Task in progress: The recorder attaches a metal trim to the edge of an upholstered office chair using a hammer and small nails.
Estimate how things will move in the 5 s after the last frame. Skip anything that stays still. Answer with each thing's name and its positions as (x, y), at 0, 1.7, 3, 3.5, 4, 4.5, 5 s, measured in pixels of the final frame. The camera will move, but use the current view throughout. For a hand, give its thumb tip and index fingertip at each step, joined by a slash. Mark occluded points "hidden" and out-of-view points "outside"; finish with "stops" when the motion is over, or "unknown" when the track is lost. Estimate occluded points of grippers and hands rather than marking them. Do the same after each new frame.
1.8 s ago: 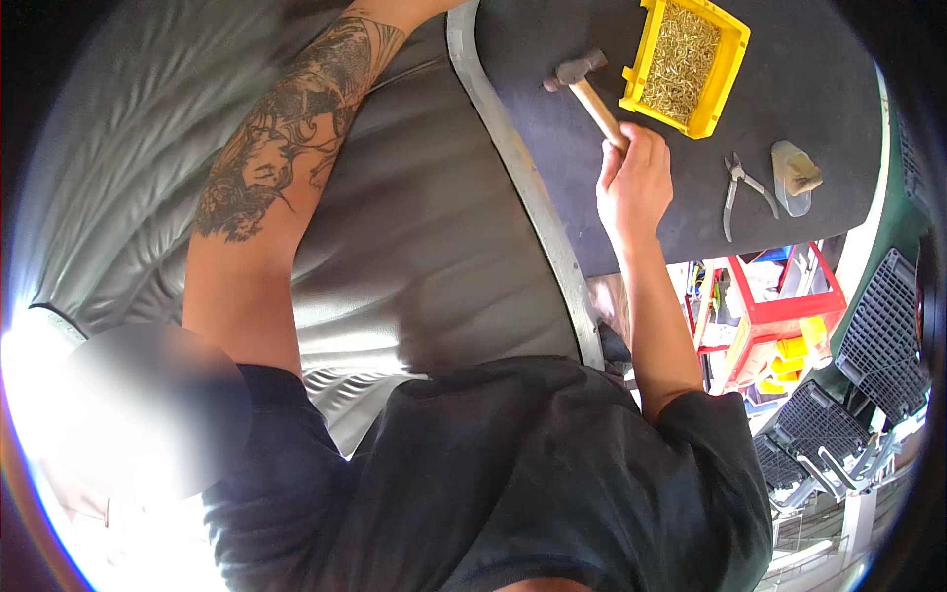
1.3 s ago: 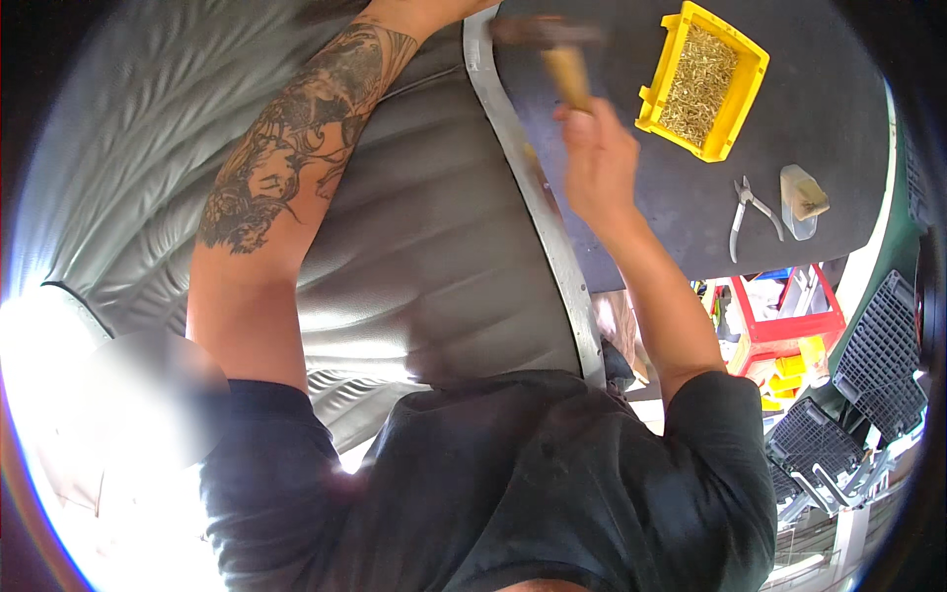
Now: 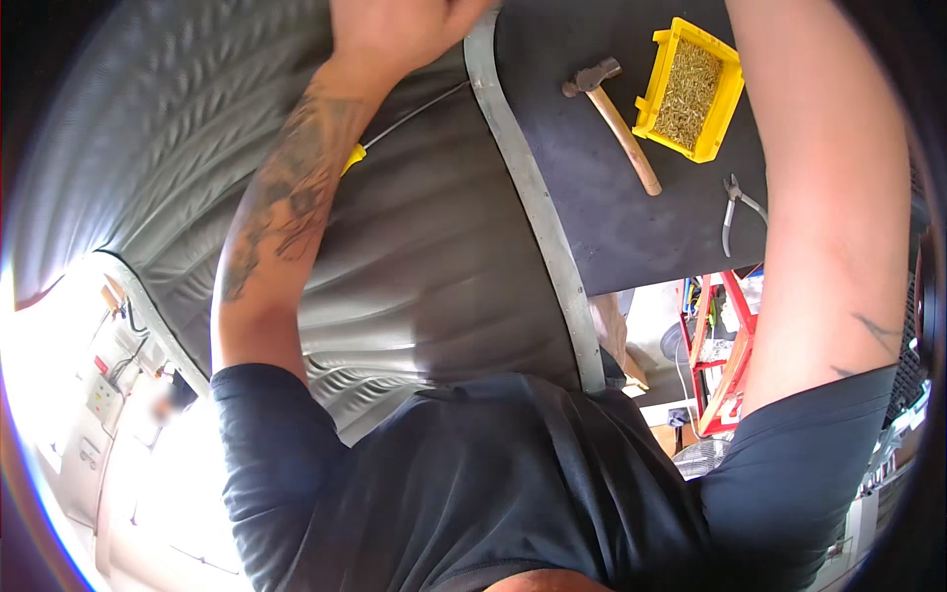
awl with yellow handle: (377, 138) (419, 100) (396, 90) (443, 70) stops
left hand: outside (360, 132)/(396, 98) (355, 109)/(382, 82) (432, 71)/(499, 32) (507, 24)/outside (513, 16)/outside unknown

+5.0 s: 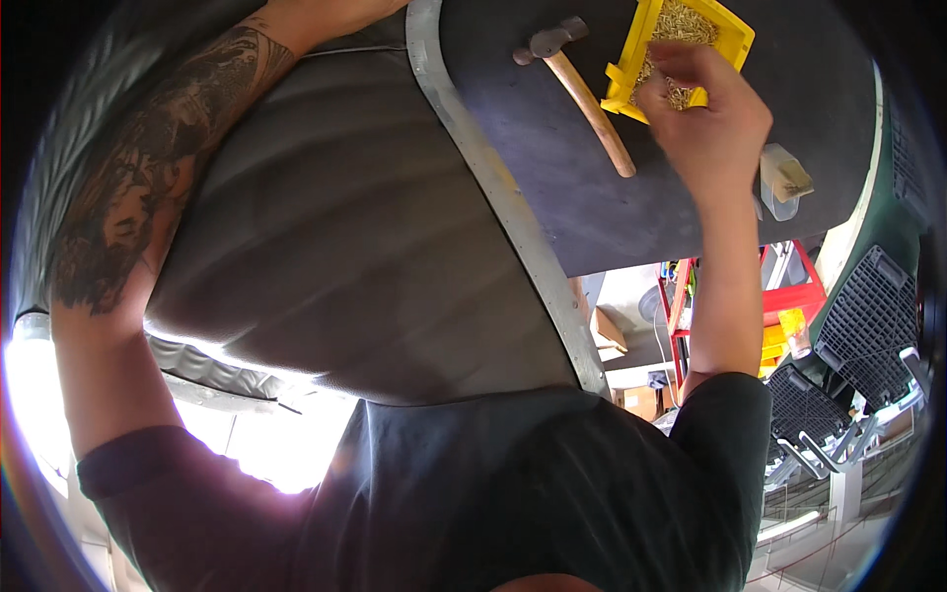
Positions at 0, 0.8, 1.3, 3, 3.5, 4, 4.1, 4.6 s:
hammer with wooden handle: (580, 92) (580, 92) (580, 92) (499, 107) (464, 65) (445, 158) (442, 177) (428, 269)
awl with yellow handle: (343, 50) (343, 50) (343, 50) hidden hidden (246, 154) (229, 153) (265, 168)
right hand: (632, 55)/(642, 46) (401, 45)/(401, 22) (408, 42)/(411, 22) (507, 122)/(500, 120) (509, 96)/(514, 75) (523, 92)/(511, 84) (533, 93)/(519, 90) (503, 163)/(502, 135)

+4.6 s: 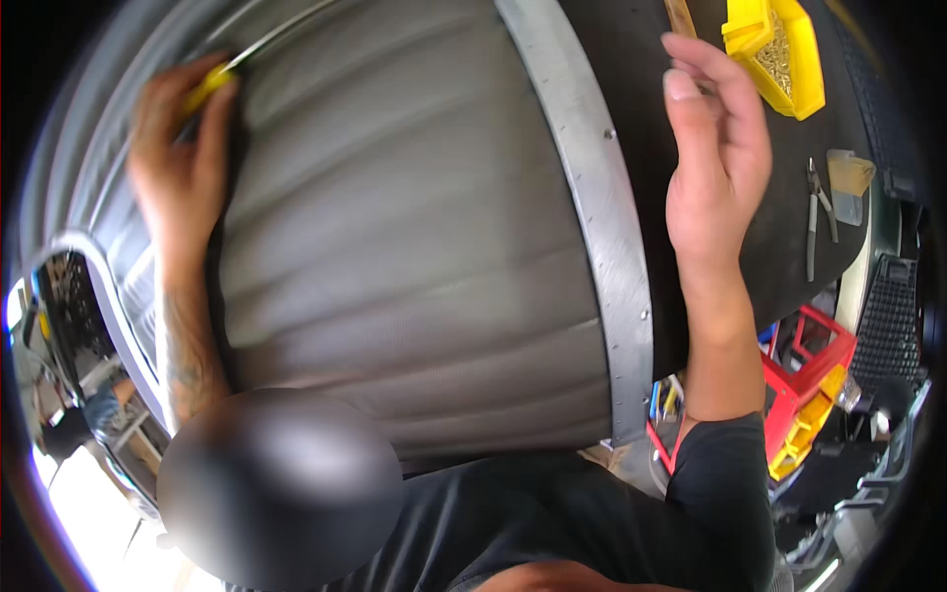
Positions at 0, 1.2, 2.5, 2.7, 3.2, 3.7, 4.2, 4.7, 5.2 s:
hammer with wooden handle: (679, 16) (679, 16) (679, 16) (679, 16) (679, 16) (679, 16) outside (671, 7) outside
awl with yellow handle: (237, 62) (329, 121) (325, 113) (327, 103) (326, 109) (326, 110) (323, 110) (331, 106) (325, 114)
left hand: (229, 93)/(223, 69) (334, 132)/(329, 100) (324, 128)/(325, 94) (322, 126)/(323, 92) (319, 126)/(325, 97) (326, 126)/(328, 92) (324, 123)/(325, 90) (331, 122)/(333, 85) (325, 130)/(326, 97)
right hand: (658, 76)/(653, 41) (555, 106)/(563, 47) (753, 34)/(758, 30) (769, 32)/(777, 34) outside outside (644, 3)/outside (697, 101)/(705, 25) (707, 79)/outside

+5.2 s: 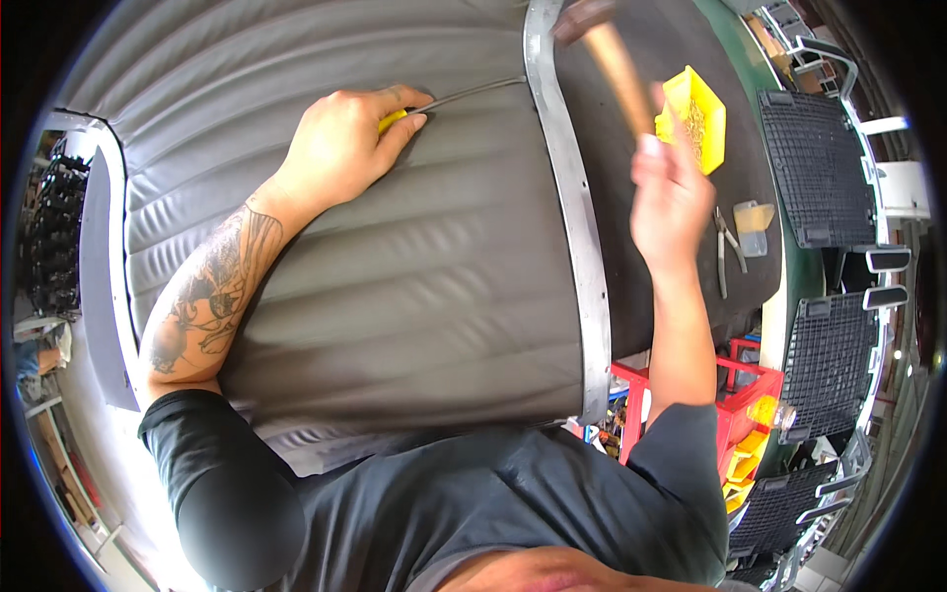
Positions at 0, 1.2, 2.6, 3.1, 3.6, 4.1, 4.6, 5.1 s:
hammer with wooden handle: (621, 77) (616, 97) (635, 133) (635, 133) (629, 113) (625, 103) (623, 96) (598, 67)
awl with yellow handle: (420, 108) (439, 37) (416, 56) stops
left hand: (418, 118)/(421, 99) (401, 45)/(434, 28) (409, 62)/(417, 48) stops
right hand: (650, 138)/(660, 94) (625, 144)/(633, 116) (716, 114)/(719, 115) (570, 29)/(571, 20) (549, 43)/(554, 22) (540, 43)/(550, 30) (628, 116)/(646, 123) (605, 94)/(613, 100)

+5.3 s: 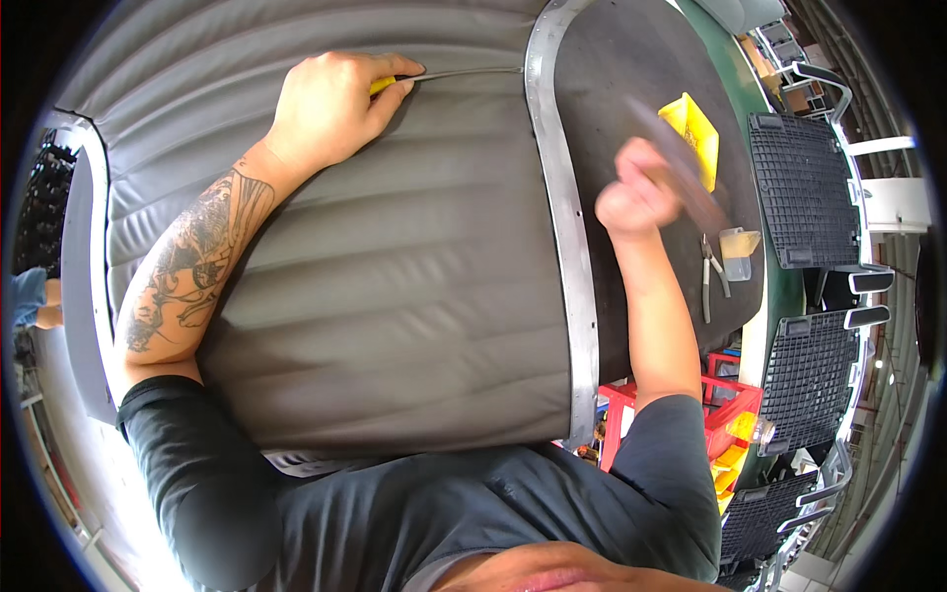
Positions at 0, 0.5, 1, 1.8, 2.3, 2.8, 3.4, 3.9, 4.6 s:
hammer with wooden handle: (673, 163) (642, 90) (570, 94) (598, 93) (620, 124) stops
awl with yellow handle: (414, 77) (402, 82) (408, 81) (410, 74) (428, 11) (420, 39) (401, 42) stops
left hand: (395, 85)/(404, 71) (393, 85)/(401, 71) (395, 81)/(403, 68) (396, 80)/(405, 67) (400, 16)/(422, 1) (401, 44)/(417, 29) stops
right hand: (618, 140)/(615, 138) (633, 131)/(625, 124) (587, 118)/(596, 114) (578, 109)/(590, 108) (523, 140)/(551, 96) (553, 129)/(579, 93) (675, 155)/(680, 150) (688, 121)/(693, 120) (530, 43)/(536, 41)

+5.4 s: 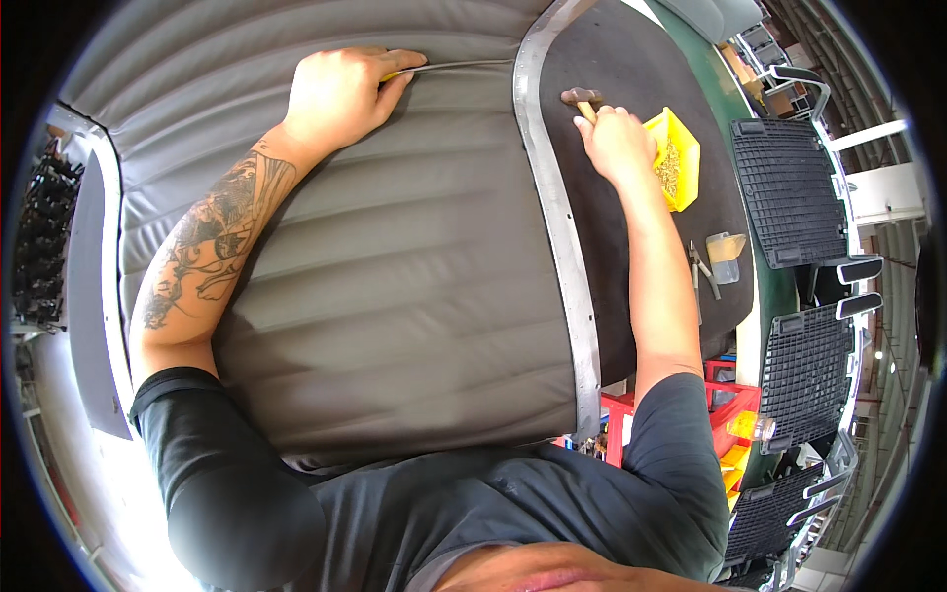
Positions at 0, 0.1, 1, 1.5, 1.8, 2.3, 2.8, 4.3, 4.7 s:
hammer with wooden handle: (589, 114) (590, 111) (625, 182) (571, 83) (580, 84) (586, 87) (591, 88) (607, 120) (607, 120)
awl with yellow handle: (414, 70) (416, 70) (415, 69) (411, 69) (399, 62) (406, 223) hidden (459, 176) (467, 178)
left hand: (407, 71)/(424, 55) (410, 71)/(424, 57) (407, 73)/(422, 56) (406, 67)/(418, 54) (400, 67)/(402, 54) (660, 457)/(648, 458) (700, 517)/(678, 549) (424, 199)/(446, 169) (424, 204)/(437, 177)
right hand: (582, 109)/(606, 110) (591, 117)/(608, 122) (576, 129)/(581, 131) (571, 113)/(580, 120) (571, 96)/(588, 97) (572, 105)/(589, 85) (564, 109)/(581, 89) (545, 155)/(558, 117) (546, 155)/(552, 128)

